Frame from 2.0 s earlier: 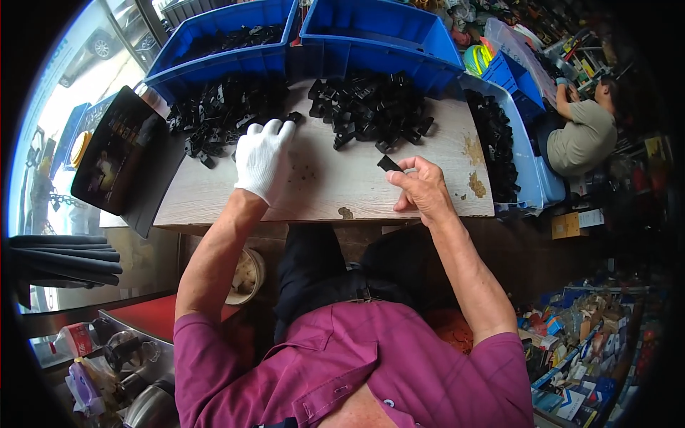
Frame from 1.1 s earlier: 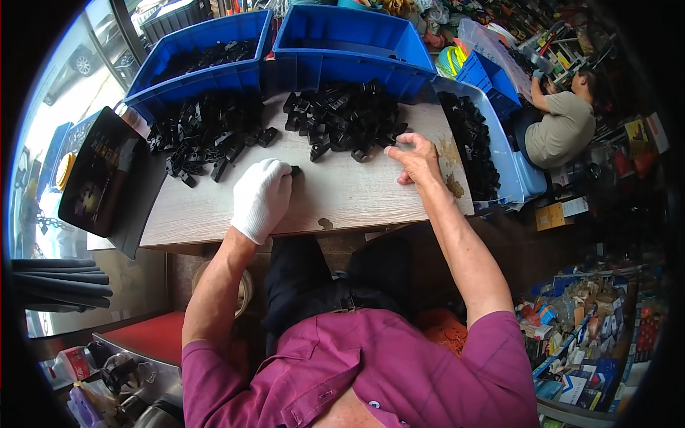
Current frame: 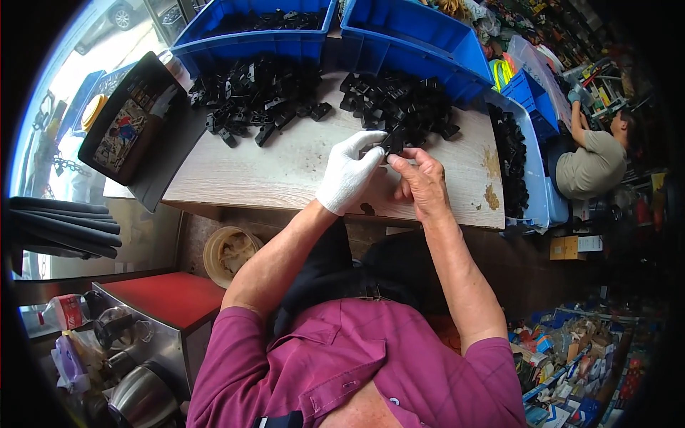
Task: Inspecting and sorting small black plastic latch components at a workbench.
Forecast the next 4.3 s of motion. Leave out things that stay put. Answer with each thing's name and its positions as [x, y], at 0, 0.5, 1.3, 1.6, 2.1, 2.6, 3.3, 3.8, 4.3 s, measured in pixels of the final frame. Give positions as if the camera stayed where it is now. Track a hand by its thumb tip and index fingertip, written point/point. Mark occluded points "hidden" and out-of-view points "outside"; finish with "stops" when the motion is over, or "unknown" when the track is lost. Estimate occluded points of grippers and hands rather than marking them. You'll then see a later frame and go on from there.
black plastic latch part: [384, 143] [387, 146] [390, 143] [391, 155] [377, 153] [387, 167] [443, 156] hidden hidden
black plastic latch part: [394, 147] [393, 148] [398, 144] [396, 157] [382, 153] [390, 166] [447, 158] hidden hidden
black plastic latch part: [319, 111] [319, 111] [319, 111] [319, 111] [319, 111] [319, 111] [331, 119] [339, 125] [337, 125]
left hand: [381, 150]/[385, 137] [382, 150]/[383, 135] [383, 151]/[386, 137] [378, 161]/[386, 145] [368, 155]/[378, 144] [369, 180]/[381, 164] [315, 125]/[324, 117] [325, 127]/[337, 118] [340, 140]/[348, 130]
right hand: [393, 158]/[392, 154] [391, 157]/[393, 154] [389, 158]/[392, 152] [385, 167]/[389, 156] [378, 167]/[379, 156] [380, 175]/[378, 163] [444, 162]/[449, 164] [490, 154]/[496, 151] [446, 139]/[451, 124]

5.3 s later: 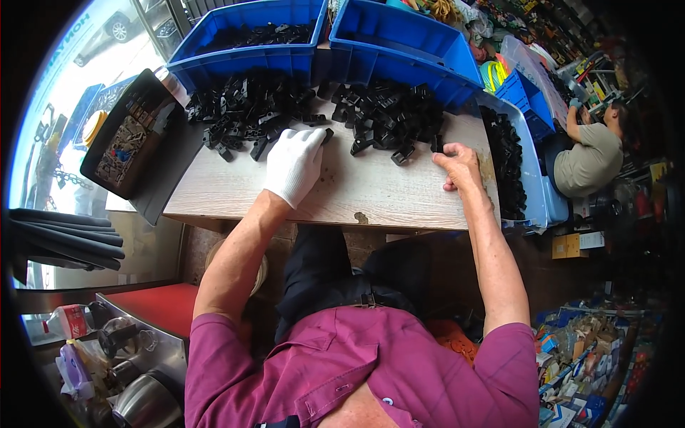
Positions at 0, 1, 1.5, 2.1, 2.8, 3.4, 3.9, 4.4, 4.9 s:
black plastic latch part: [326, 135] [403, 180] [411, 180] [451, 166] hidden hidden hidden hidden hidden
black plastic latch part: [437, 143] [409, 179] [413, 180] [453, 169] hidden hidden hidden hidden hidden
black plastic latch part: [315, 120] [315, 120] [315, 120] [318, 119] [320, 138] [336, 146] [362, 162] [401, 175] [408, 175]
black plastic latch part: [402, 156] [402, 156] [402, 156] [402, 156] [402, 156] [400, 151] [405, 166] [406, 174] [411, 175]
left hand: [319, 147]/[323, 132] [392, 179]/[408, 171] [392, 189]/[404, 177] [323, 128]/[314, 117] [316, 150]/[323, 147] [327, 153]/[330, 147] [355, 171]/[362, 152] [390, 174]/[402, 164] [390, 185]/[403, 172]
right hand: [433, 155]/[443, 148] [412, 192]/[409, 180] [412, 191]/[407, 176] [451, 177]/[454, 175] [452, 167]/[456, 162] [404, 164]/[405, 156] [409, 176]/[414, 165] [403, 183]/[403, 171] [406, 186]/[402, 172]

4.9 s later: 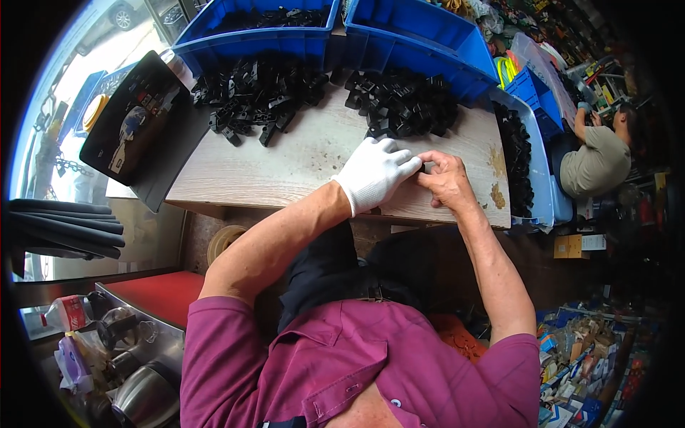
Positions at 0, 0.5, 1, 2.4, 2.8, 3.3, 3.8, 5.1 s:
black plastic latch part: hidden hidden hidden [356, 146] [354, 147] [389, 158] [418, 166] [507, 149]
black plastic latch part: hidden hidden hidden hidden [431, 146] [418, 157] [423, 165] [507, 152]
left hand: [403, 176]/[417, 163] [396, 163]/[406, 151] [330, 82]/[331, 81] [344, 152]/[346, 145] [343, 152]/[350, 140] [377, 166]/[384, 148] [403, 167]/[415, 157] [326, 113]/[314, 113]
right hand: [419, 177]/[415, 164] [417, 176]/[418, 166] [420, 167]/[426, 163] [425, 126]/[428, 134] [434, 143]/[435, 146] [419, 164]/[428, 161] [421, 176]/[418, 164] [508, 153]/[507, 157]

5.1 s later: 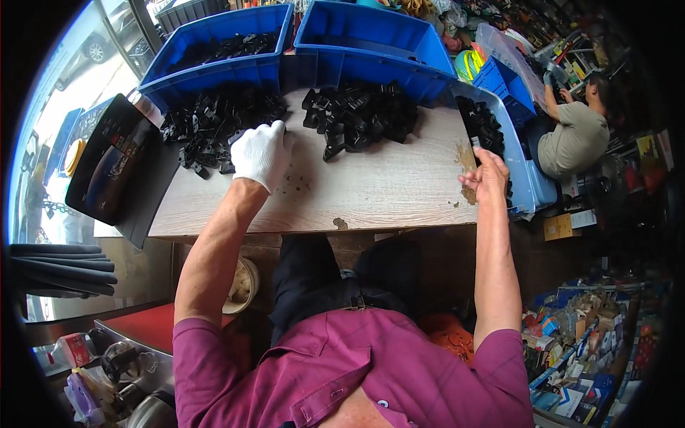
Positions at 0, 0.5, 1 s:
left hand: [288, 135]/[277, 136] [294, 152]/[290, 152] [289, 159]/[285, 135]
right hand: [476, 147]/[477, 152] [415, 139]/[422, 140] [399, 141]/[407, 143]

